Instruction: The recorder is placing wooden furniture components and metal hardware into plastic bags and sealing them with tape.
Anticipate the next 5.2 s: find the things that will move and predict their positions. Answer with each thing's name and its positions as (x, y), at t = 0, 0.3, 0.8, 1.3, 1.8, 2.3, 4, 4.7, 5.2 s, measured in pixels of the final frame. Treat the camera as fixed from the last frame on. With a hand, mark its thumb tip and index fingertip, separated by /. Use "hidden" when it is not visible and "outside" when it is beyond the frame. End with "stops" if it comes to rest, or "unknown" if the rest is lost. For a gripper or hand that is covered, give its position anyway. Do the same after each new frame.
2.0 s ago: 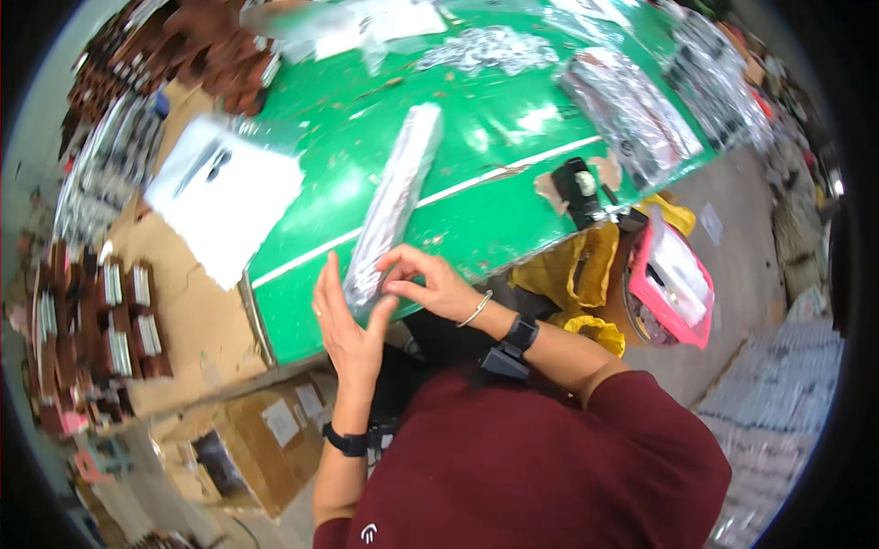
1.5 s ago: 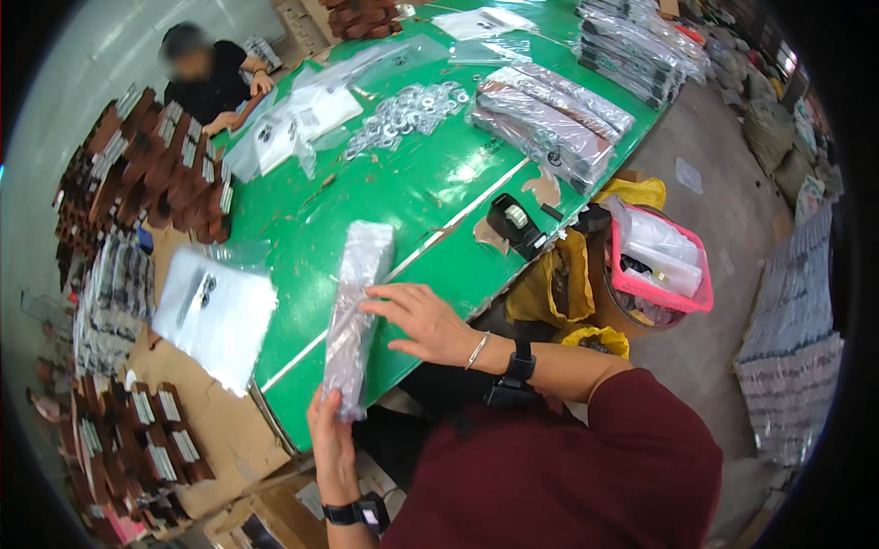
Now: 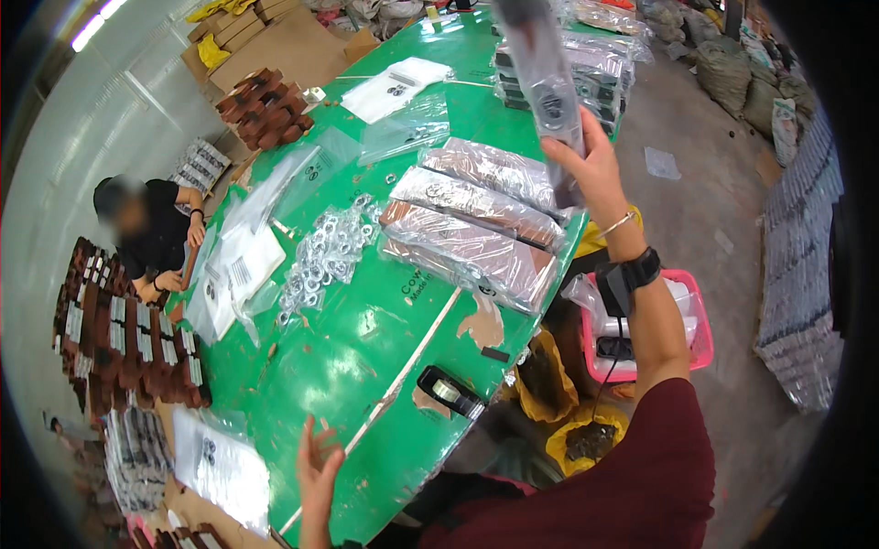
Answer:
plastic-wrapped package of wooden parts: (545, 82) (476, 224) (430, 282) (473, 98) (507, 151) (469, 158) (457, 222) stops
left hand: (344, 453)/(310, 419) (410, 370)/(323, 282) (350, 352)/(316, 289) (323, 381)/(266, 330) (321, 476)/(301, 452) (311, 533)/(297, 520) outside outside outside/(261, 540)
right hand: (539, 150)/(554, 106) (400, 315)/(389, 287) (461, 319)/(406, 276) (522, 143)/(523, 92) (536, 169)/(526, 142) (483, 169)/(463, 156) outside outside (329, 524)/(306, 513)

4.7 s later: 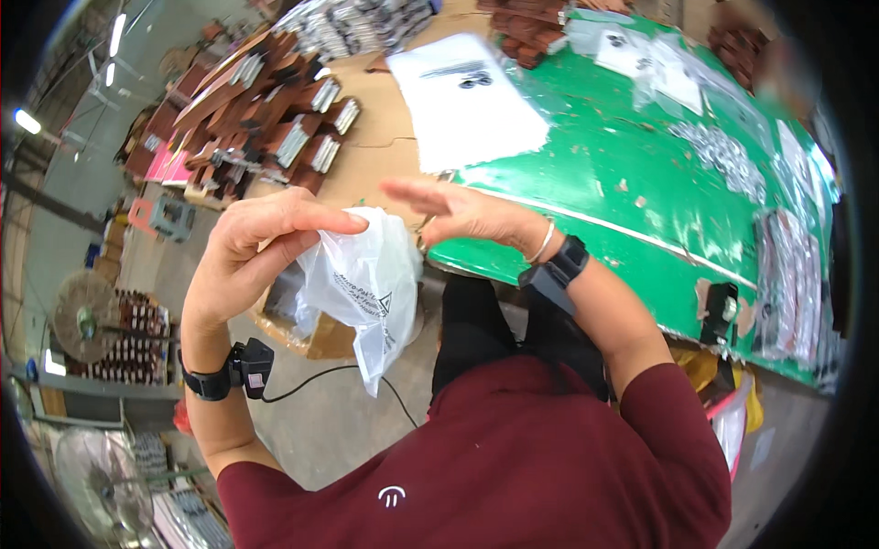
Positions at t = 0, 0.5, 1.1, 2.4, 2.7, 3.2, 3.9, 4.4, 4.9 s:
thin frosted plastic bag: (364, 285) (540, 237) (571, 229) (582, 204) (554, 190) (554, 190) (554, 190) (554, 190) (555, 230)
set of brown wooden furniture legs: hidden hidden hidden (237, 72) (237, 72) (237, 72) (270, 74) (599, 185) (577, 173)
left hand: (310, 239)/(349, 223) (453, 197)/(489, 168) (532, 291)/(548, 250) (539, 256)/(545, 209) (437, 159)/(411, 140) (293, 94)/(288, 98) (319, 98)/(331, 97) (543, 277)/(580, 272) (520, 295)/(537, 270)
right hand: (418, 242)/(390, 184) (540, 243)/(534, 212) (627, 221)/(628, 216) (635, 271)/(635, 243) (613, 220)/(610, 200) (586, 224)/(579, 207) (552, 227)/(543, 210) (647, 214)/(563, 186) (604, 246)/(624, 190)

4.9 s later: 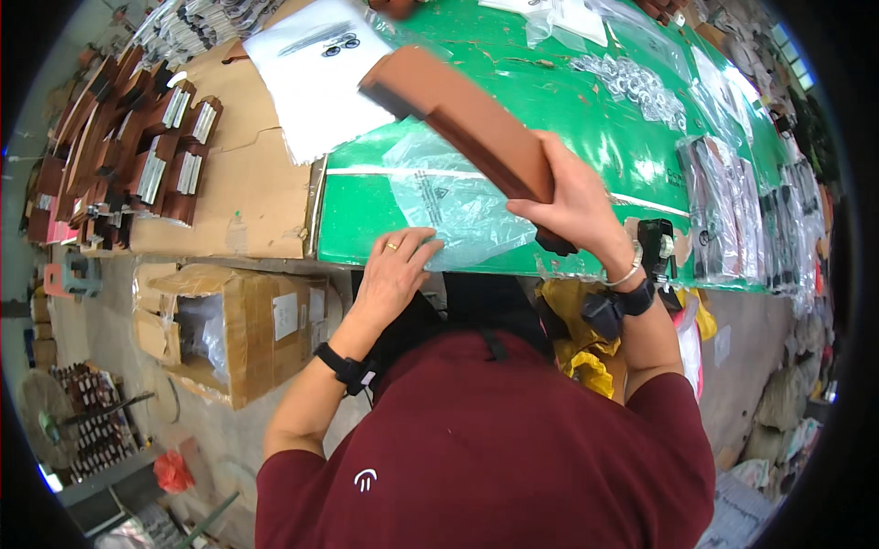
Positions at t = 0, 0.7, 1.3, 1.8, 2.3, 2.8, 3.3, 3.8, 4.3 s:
thin frosted plastic bag: (453, 199) (485, 199) (483, 140) (504, 171) (457, 228) (500, 209) stops
set of brown wooden furniture legs: (470, 135) (517, 130) (474, 172) (491, 205) (463, 196) (478, 187) (498, 185) stops
large clear printed plastic bag: hidden hidden hidden hidden hidden (349, 59) (339, 75) (335, 95) (339, 167)
left hand: (429, 273)/(442, 244) (471, 194)/(471, 182) (324, 144)/(316, 131) (487, 162)/(486, 143) (456, 271)/(467, 260) (348, 106)/(338, 93) (330, 96)/(329, 101) (371, 123)/(365, 128) (328, 192)/(325, 196)
right hand: (515, 207)/(528, 139) (538, 209)/(546, 141) (513, 218)/(529, 162) (570, 191)/(601, 148) (483, 233)/(490, 170) (508, 227)/(498, 167) (506, 188)/(506, 155) (390, 133)/(383, 139) (395, 179)/(419, 177)

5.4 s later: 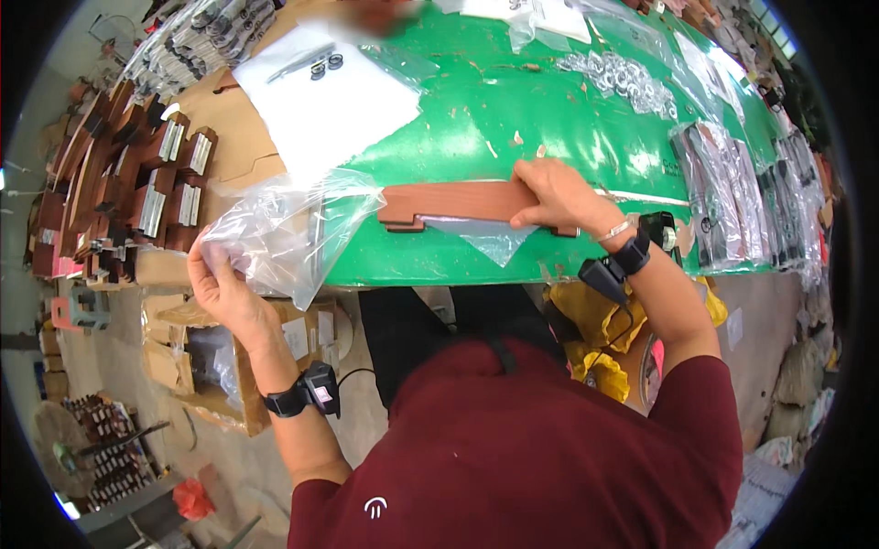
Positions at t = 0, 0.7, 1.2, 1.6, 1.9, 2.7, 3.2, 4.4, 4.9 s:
thin frosted plastic bag: (492, 239) (490, 217) hidden hidden hidden hidden hidden hidden hidden
set of brown wooden furniture legs: (474, 205) (483, 238) (426, 246) (409, 219) (422, 211) (461, 183) (452, 161) (447, 137) (447, 137)
large clear printed plastic bag: (291, 231) (287, 236) (389, 239) (415, 221) (434, 218) (450, 210) (444, 183) (462, 185) (465, 180)
left hand: (215, 244)/(206, 231) (307, 214)/(301, 200) (486, 276)/(489, 245) (535, 303)/(550, 272) (554, 342)/(557, 307) (467, 291)/(474, 298) (498, 283)/(505, 295) (472, 263)/(479, 249) (342, 214)/(353, 174)
right hand: (516, 224)/(524, 183) (547, 281)/(544, 229) (480, 286)/(477, 258) (455, 265)/(451, 221) (451, 242)/(449, 216) (474, 198)/(467, 192) (492, 176)/(476, 159) (582, 240)/(578, 206) (566, 266)/(568, 264)

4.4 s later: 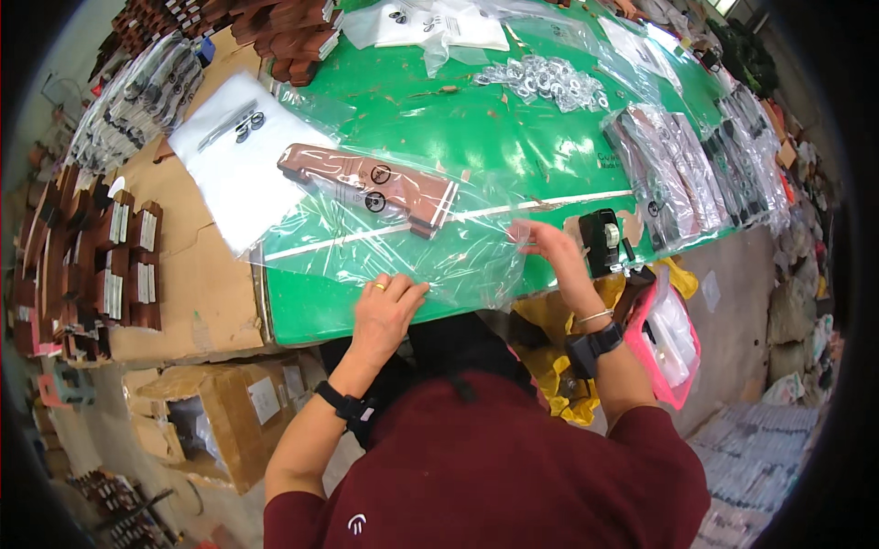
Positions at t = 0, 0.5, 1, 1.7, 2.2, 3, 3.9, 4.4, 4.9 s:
set of brown wooden furniture legs: (368, 184) (368, 184) (371, 175) (346, 243) (356, 238) (351, 246) (360, 235) (361, 228) (354, 220)
large clear printed plastic bag: (391, 226) (393, 221) (389, 202) (389, 185) (406, 253) (389, 278) (402, 259) (421, 247) (421, 245)
left hand: (418, 299)/(422, 284) (288, 273)/(290, 233) (314, 237)/(320, 212) (231, 212)/(241, 207) (336, 331)/(344, 308) (389, 258)/(378, 195) (469, 220)/(461, 206) (460, 222)/(452, 204) (464, 230)/(463, 186)
right hand: (522, 255)/(513, 222) (510, 285)/(511, 282) (525, 216)/(526, 218) (512, 63)/(519, 78) (567, 230)/(575, 235) (466, 234)/(464, 218) (506, 155)/(510, 166) (499, 161)/(511, 161) (523, 107)/(533, 98)

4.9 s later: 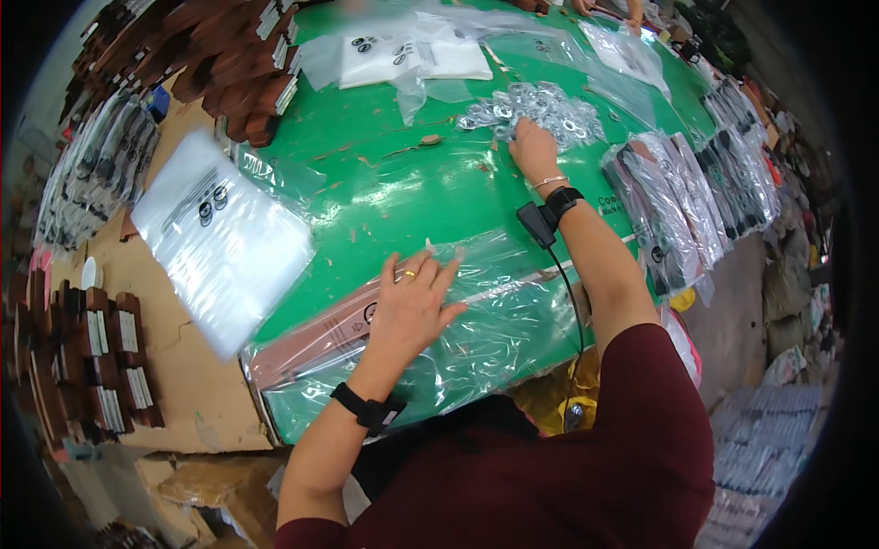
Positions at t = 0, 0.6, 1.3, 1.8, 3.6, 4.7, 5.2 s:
set of brown wooden furniture legs: (346, 323) (346, 323) (346, 323) (346, 323) (336, 326) (333, 329) (326, 323)
large clear printed plastic bag: (419, 329) (419, 329) (412, 335) (399, 345) (362, 354) (388, 337) (399, 327)
small packet of metal washers: (505, 135) (496, 178) (553, 219) (483, 312) hidden hidden hidden
left hand: (460, 308)/(456, 260) (454, 302)/(447, 263) (484, 256)/(496, 247) (523, 267)/(527, 260) (454, 343)/(462, 322) (443, 325)/(446, 305) (425, 290)/(429, 270)
right hand: (510, 143)/(520, 132) (512, 170)/(519, 165) (551, 217)/(553, 206) (480, 320)/(475, 310) (452, 299)/(410, 256) (462, 232)/(479, 205) (494, 211)/(493, 213)

